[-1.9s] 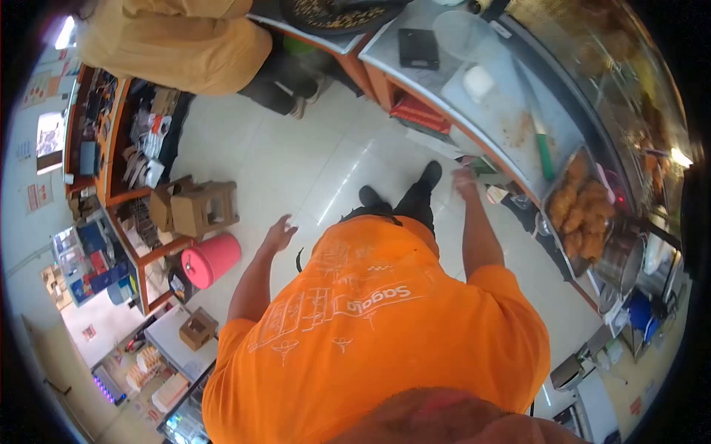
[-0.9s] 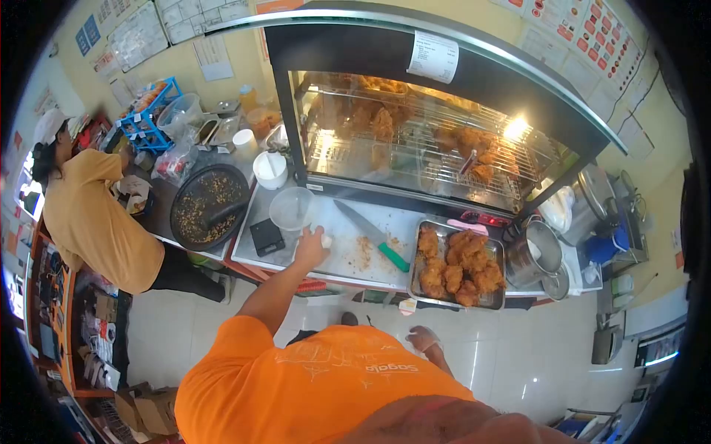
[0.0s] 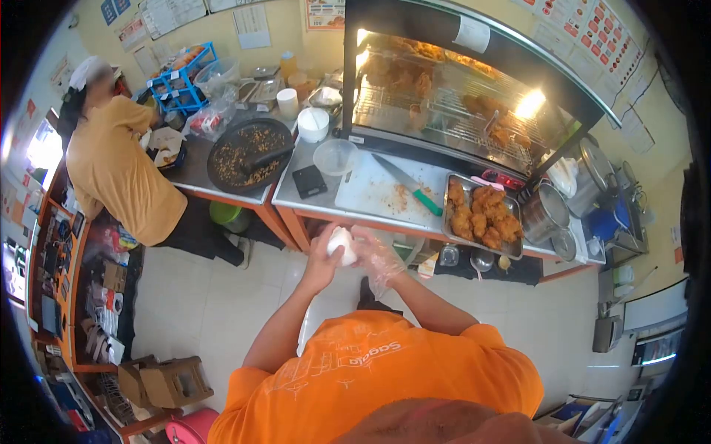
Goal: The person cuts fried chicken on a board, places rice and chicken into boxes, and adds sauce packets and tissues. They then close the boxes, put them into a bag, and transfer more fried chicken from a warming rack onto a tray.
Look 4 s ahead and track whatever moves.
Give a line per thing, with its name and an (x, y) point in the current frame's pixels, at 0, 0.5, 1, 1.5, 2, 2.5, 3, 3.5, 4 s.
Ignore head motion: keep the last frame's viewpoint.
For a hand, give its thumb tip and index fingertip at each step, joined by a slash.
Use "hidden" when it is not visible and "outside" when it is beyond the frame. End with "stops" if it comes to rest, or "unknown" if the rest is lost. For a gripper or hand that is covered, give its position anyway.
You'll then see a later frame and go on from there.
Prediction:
wrapped white rice portion: (341, 245) (345, 267) (357, 194) (359, 187) stops
left hand: (338, 248)/(333, 226) (343, 260)/(340, 253) (306, 264)/(295, 260) (307, 279)/(300, 277) (326, 303)/(322, 305) (341, 250)/(333, 255) (327, 240)/(329, 242) (362, 241)/(357, 239) (361, 242)/(359, 240)
right hand: (353, 245)/(350, 233) (349, 274)/(346, 248) (358, 198)/(359, 185) (372, 195)/(377, 188) (376, 261)/(375, 267) (368, 242)/(369, 250) (335, 234)/(339, 238) (365, 248)/(365, 246) (365, 242)/(367, 241)

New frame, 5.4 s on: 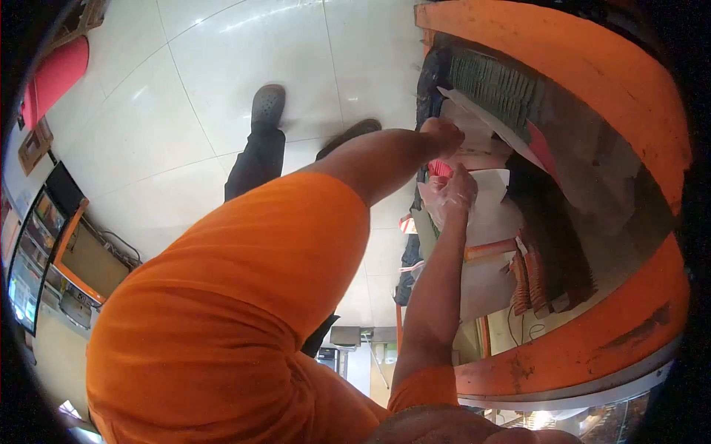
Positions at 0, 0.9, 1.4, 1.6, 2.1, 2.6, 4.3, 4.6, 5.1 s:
white paper takeout box: hidden (448, 150) (251, 383) (207, 415) hidden outside hidden hidden hidden
left hand: (448, 147)/(450, 143) (411, 200)/(435, 182) (254, 419)/(262, 403) (155, 411)/(146, 386) unknown
right hand: (450, 163)/(446, 172) (465, 194)/(444, 189) (313, 381)/(307, 345) outside/(311, 423) unknown

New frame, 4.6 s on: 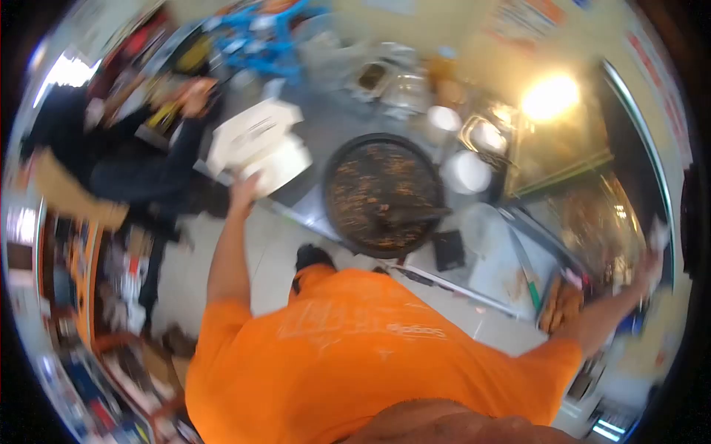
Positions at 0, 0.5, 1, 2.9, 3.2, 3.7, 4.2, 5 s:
wrapped white rice portion: (267, 197) (266, 163) (266, 133) stops
white paper takeout box: (262, 150) (289, 127) (291, 120) (291, 127) stops
printed order receipt: (659, 236) (400, 141) (291, 185) (289, 172) stops
left hand: (258, 175)/(245, 169) (274, 153)/(272, 139) (275, 147)/(276, 146) unknown
right hand: (645, 247)/(651, 241) (388, 154)/(387, 153) (308, 203)/(307, 198) unknown

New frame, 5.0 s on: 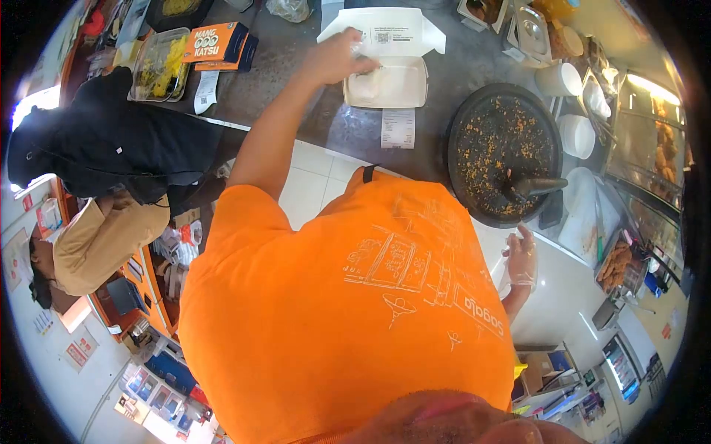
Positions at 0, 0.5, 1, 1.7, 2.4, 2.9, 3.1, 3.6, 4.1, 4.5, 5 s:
small clear packet of greens: (361, 51) (361, 68) stops
left hand: (366, 57)/(358, 39) outside outside outside outside outside outside outside outside outside outside
right hand: (512, 238)/(518, 227) (511, 238)/(518, 225) (498, 248)/(506, 239) (501, 244)/(509, 235) (495, 247)/(503, 241) (501, 246)/(510, 237) (498, 247)/(507, 237) (499, 246)/(508, 238) (503, 248)/(510, 241) (507, 247)/(514, 239) (507, 244)/(516, 236)

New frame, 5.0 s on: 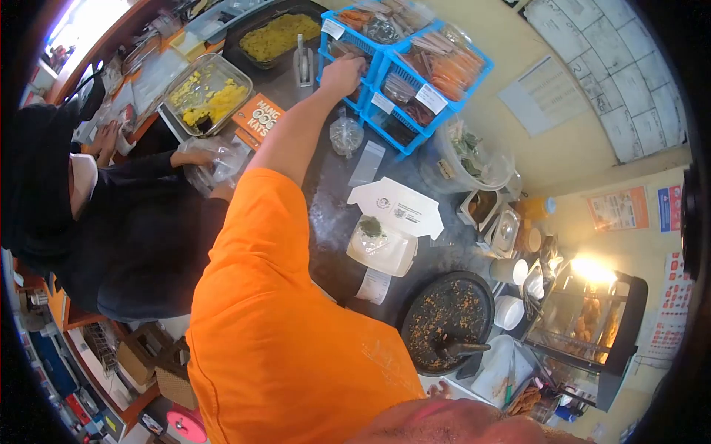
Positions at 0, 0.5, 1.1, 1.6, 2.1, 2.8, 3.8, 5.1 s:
dark sauce packet: hidden (310, 52) (388, 202) (365, 257) hidden hidden hidden hidden
fried chicken piece: hidden hidden hidden hidden hidden hidden (529, 417) (505, 387)
left hand: (359, 72)/(362, 70) (351, 53)/(349, 51) (391, 182)/(391, 179) (358, 244)/(358, 238) (355, 305)/(360, 301) (325, 363)/(324, 359) (405, 404)/(404, 398) (500, 397)/(508, 386)
right hand: (431, 388)/(439, 383) (429, 386)/(435, 381) (439, 387)/(446, 380) (415, 411)/(421, 406) (413, 435)/(418, 429) (447, 442)/(451, 438) (549, 401)/(550, 398) (507, 386)/(509, 381)

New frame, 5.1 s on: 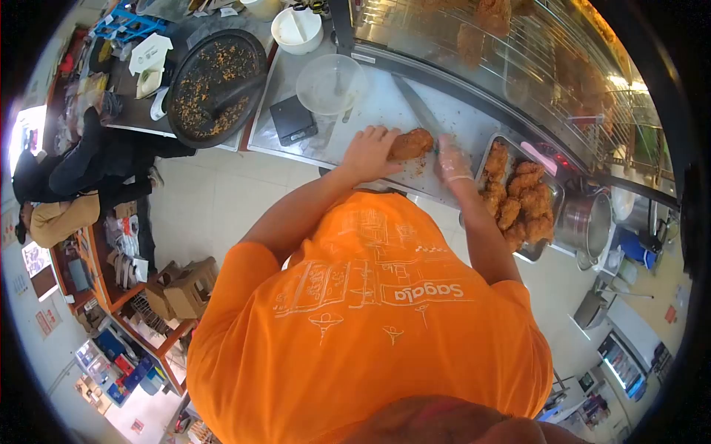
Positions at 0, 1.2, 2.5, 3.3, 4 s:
green-handled knife: (424, 113) (425, 136) (408, 135) (417, 133) (452, 107)
left hand: (395, 162)/(395, 135) (403, 137)/(426, 119) (387, 137)/(405, 119) (372, 140)/(394, 119) (269, 234)/(264, 219)
right hand: (441, 154)/(445, 145) (435, 168)/(435, 173) (404, 171)/(407, 168) (415, 164)/(423, 157) (426, 125)/(435, 108)

